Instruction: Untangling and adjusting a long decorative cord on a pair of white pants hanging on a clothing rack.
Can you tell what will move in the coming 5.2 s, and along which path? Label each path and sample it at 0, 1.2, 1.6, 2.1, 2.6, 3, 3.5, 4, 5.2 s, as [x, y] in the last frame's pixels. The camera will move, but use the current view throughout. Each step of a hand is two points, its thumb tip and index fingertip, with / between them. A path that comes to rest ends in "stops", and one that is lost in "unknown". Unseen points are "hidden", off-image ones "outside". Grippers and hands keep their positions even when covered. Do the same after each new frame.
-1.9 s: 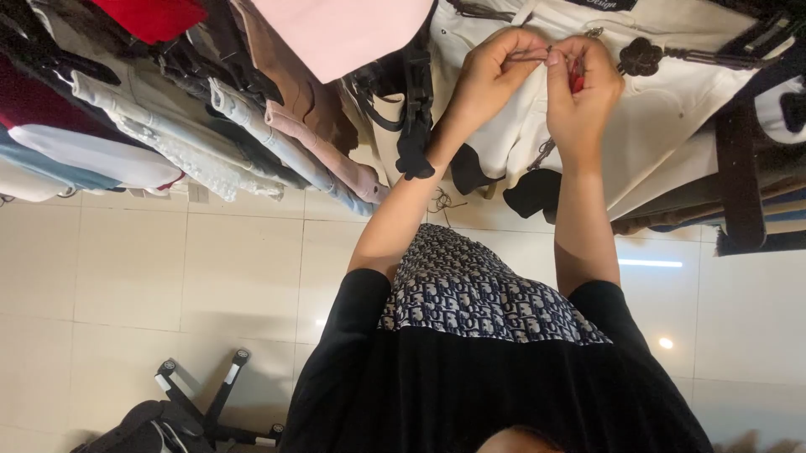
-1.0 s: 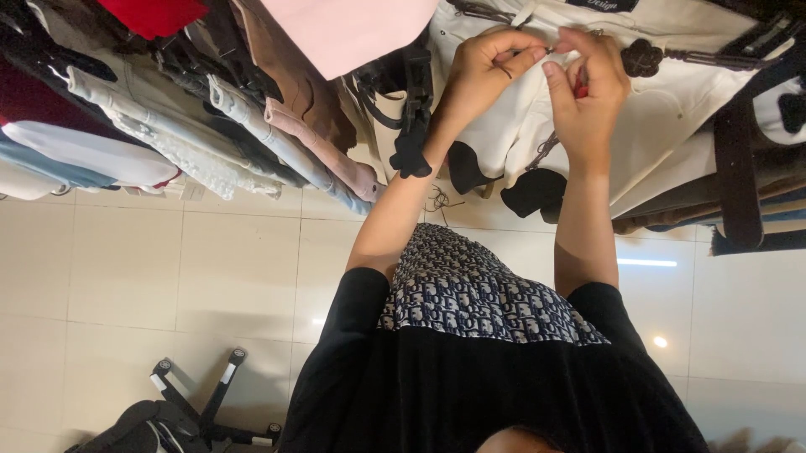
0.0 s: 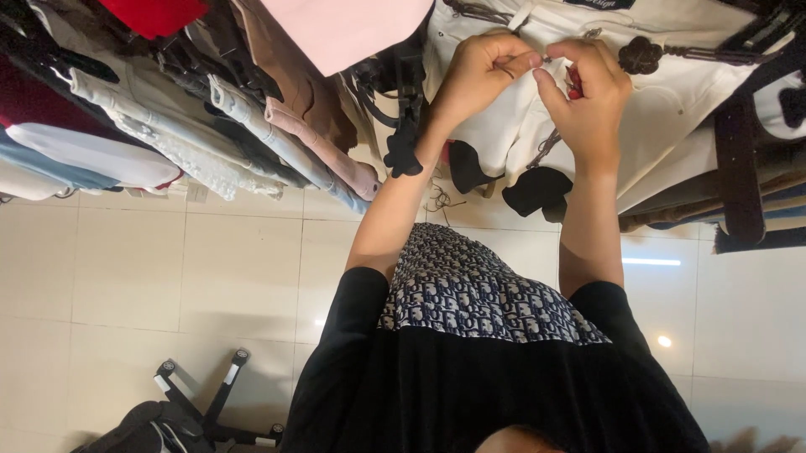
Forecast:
brown braided cord belt with flower ornament: [639, 55] [639, 55] [638, 57] [637, 57] [639, 57] [641, 53] [638, 55] [663, 52] [640, 56]
small red thread snips: [573, 84] [581, 85] [575, 87] [577, 90] [562, 94] [555, 112] [557, 114] [611, 85] [578, 78]
left hand: [536, 58]/[537, 66] [537, 62]/[536, 66] [537, 62]/[536, 67] [529, 62]/[529, 61] [531, 64]/[528, 69] [526, 67]/[539, 60] [516, 74]/[543, 60] [543, 65]/[544, 65] [536, 59]/[539, 62]
right hand: [542, 68]/[550, 58] [551, 64]/[561, 65] [553, 63]/[553, 69] [556, 73]/[559, 69] [539, 71]/[538, 72] [519, 93]/[532, 76] [532, 82]/[530, 84] [589, 48]/[591, 56] [546, 57]/[553, 61]

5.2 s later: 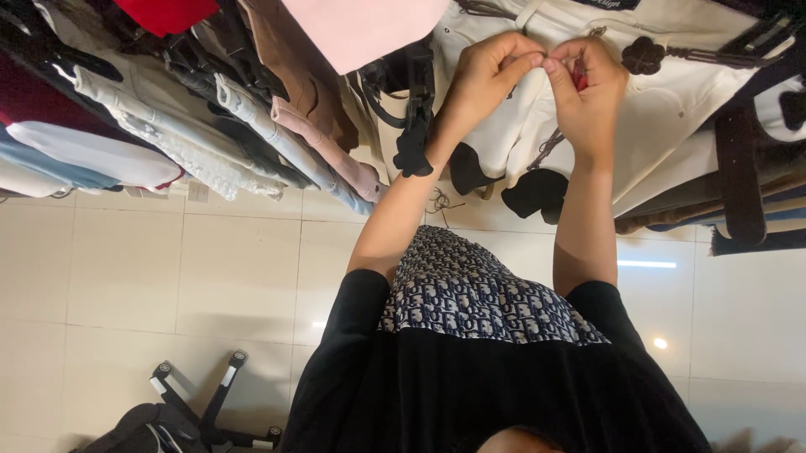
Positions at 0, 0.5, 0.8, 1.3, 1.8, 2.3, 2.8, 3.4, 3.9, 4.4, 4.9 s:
small red thread snips: [579, 77] [565, 84] [540, 101] [580, 79] [575, 80] [572, 86] [578, 89] [582, 90] [577, 87] [578, 87] [585, 89]
left hand: [538, 59]/[540, 61] [536, 55]/[533, 65] [534, 58]/[526, 69] [536, 54]/[534, 57] [535, 50]/[540, 54] [534, 57]/[543, 55] [540, 61]/[538, 59] [539, 59]/[543, 53] [541, 62]/[545, 53] [538, 67]/[543, 61] [541, 66]/[548, 63]
right hand: [548, 56]/[554, 60] [552, 57]/[554, 63] [559, 82]/[542, 76] [552, 54]/[553, 57] [549, 56]/[551, 54] [557, 53]/[556, 58] [558, 57]/[556, 59] [557, 62]/[561, 52] [556, 57]/[551, 62] [553, 61]/[553, 65] [561, 61]/[560, 67]

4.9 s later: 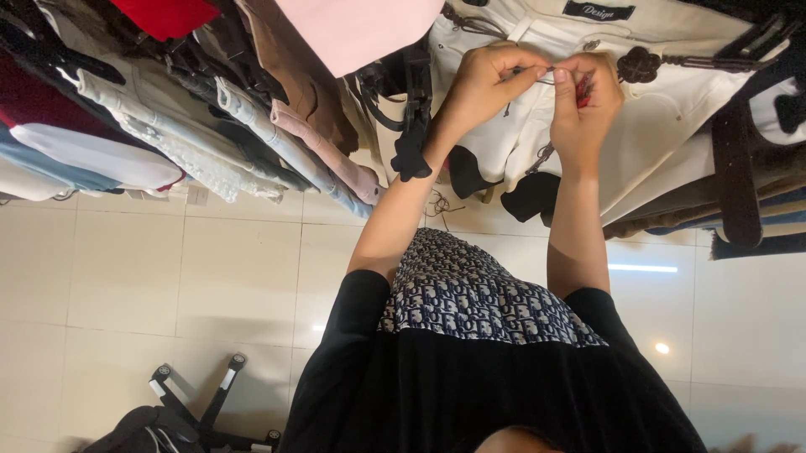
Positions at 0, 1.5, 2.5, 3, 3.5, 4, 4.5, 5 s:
brown braided cord belt with flower ornament: [637, 64] [640, 64] [642, 60] [612, 84] [593, 106] stops
small red thread snips: [584, 93] [579, 109] [561, 165] [586, 212] [612, 243] [615, 255] [627, 260] [621, 255]
left hand: [541, 70]/[548, 67] [538, 76]/[541, 78] [489, 54]/[487, 46] [532, 34]/[528, 55] [512, 96]/[524, 99] [488, 80]/[495, 68] [513, 68]/[517, 65] [510, 83]/[509, 72]
right hand: [561, 66]/[560, 72] [555, 80]/[554, 88] [537, 154]/[546, 146] [569, 200]/[574, 195] [592, 230]/[594, 227] [597, 242]/[599, 238] [609, 248]/[610, 245] [605, 243]/[605, 239]

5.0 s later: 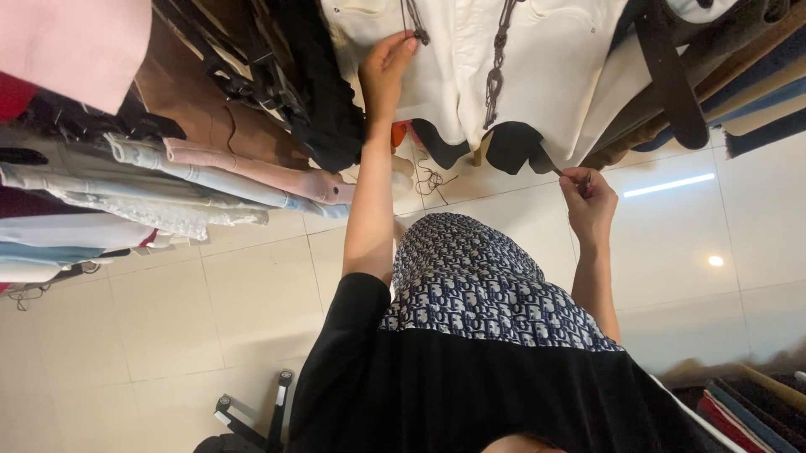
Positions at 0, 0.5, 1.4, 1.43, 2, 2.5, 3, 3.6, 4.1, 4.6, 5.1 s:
brown braided cord belt with flower ornament: [500, 44] [500, 42] [508, 67] [508, 67] [517, 86] [516, 89] [512, 87] [524, 90] [555, 89] [549, 92] [491, 91]
small red thread snips: [583, 186] [582, 179] [554, 173] [555, 169] [561, 154] [568, 153] [568, 154] [562, 174] [610, 163] [619, 161] [571, 149]
left hand: [414, 45]/[411, 33] [409, 7]/[388, 1] [508, 87]/[508, 88] [509, 89]/[510, 91] [501, 133]/[513, 126] [493, 147]/[500, 147] [503, 171]/[508, 160] [534, 162]/[535, 155] [514, 162]/[521, 161] [494, 163]/[502, 168] [495, 181]/[508, 190]
right hand: [564, 178]/[564, 175] [560, 171]/[561, 169] [532, 162]/[531, 159] [534, 157]/[533, 154] [539, 135]/[534, 135] [543, 143]/[541, 143] [537, 152]/[543, 149] [531, 171]/[537, 172] [585, 148]/[581, 154] [599, 153]/[597, 149] [548, 133]/[548, 121]

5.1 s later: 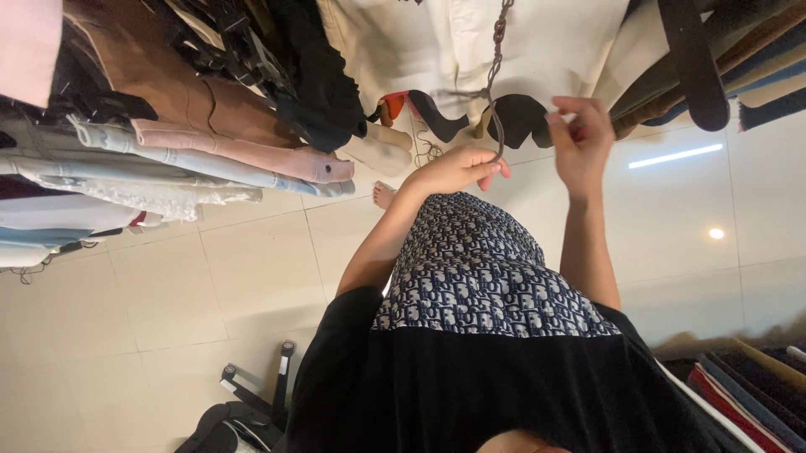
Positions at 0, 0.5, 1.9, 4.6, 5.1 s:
brown braided cord belt with flower ornament: [495, 65] [504, 50] [514, 61] [493, 71] [497, 72]
small red thread snips: [579, 131] [526, 117] [547, 125] hidden hidden
left hand: [497, 165]/[509, 174] [486, 146]/[479, 122] [503, 128]/[504, 115] [483, 84]/[475, 79] [486, 87]/[468, 84]
right hand: [555, 113]/[556, 100] [501, 105]/[499, 98] [515, 123]/[517, 118] unknown

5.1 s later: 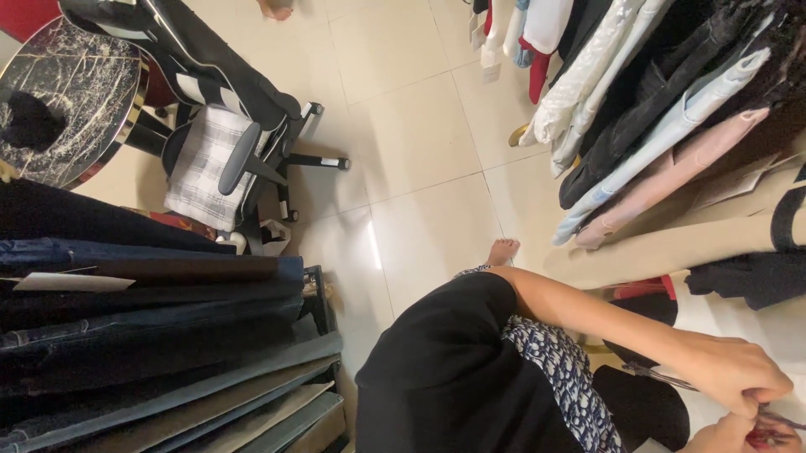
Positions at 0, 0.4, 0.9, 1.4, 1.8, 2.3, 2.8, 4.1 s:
brown braided cord belt with flower ornament: [771, 422] [781, 431] [782, 435] [791, 443] outside outside outside outside
left hand: [745, 406]/[748, 388] [755, 408]/[756, 407] [756, 417]/[755, 404] [748, 427]/[751, 416] [762, 438]/[769, 429] [761, 439]/[796, 442] [755, 436]/[775, 438] outside

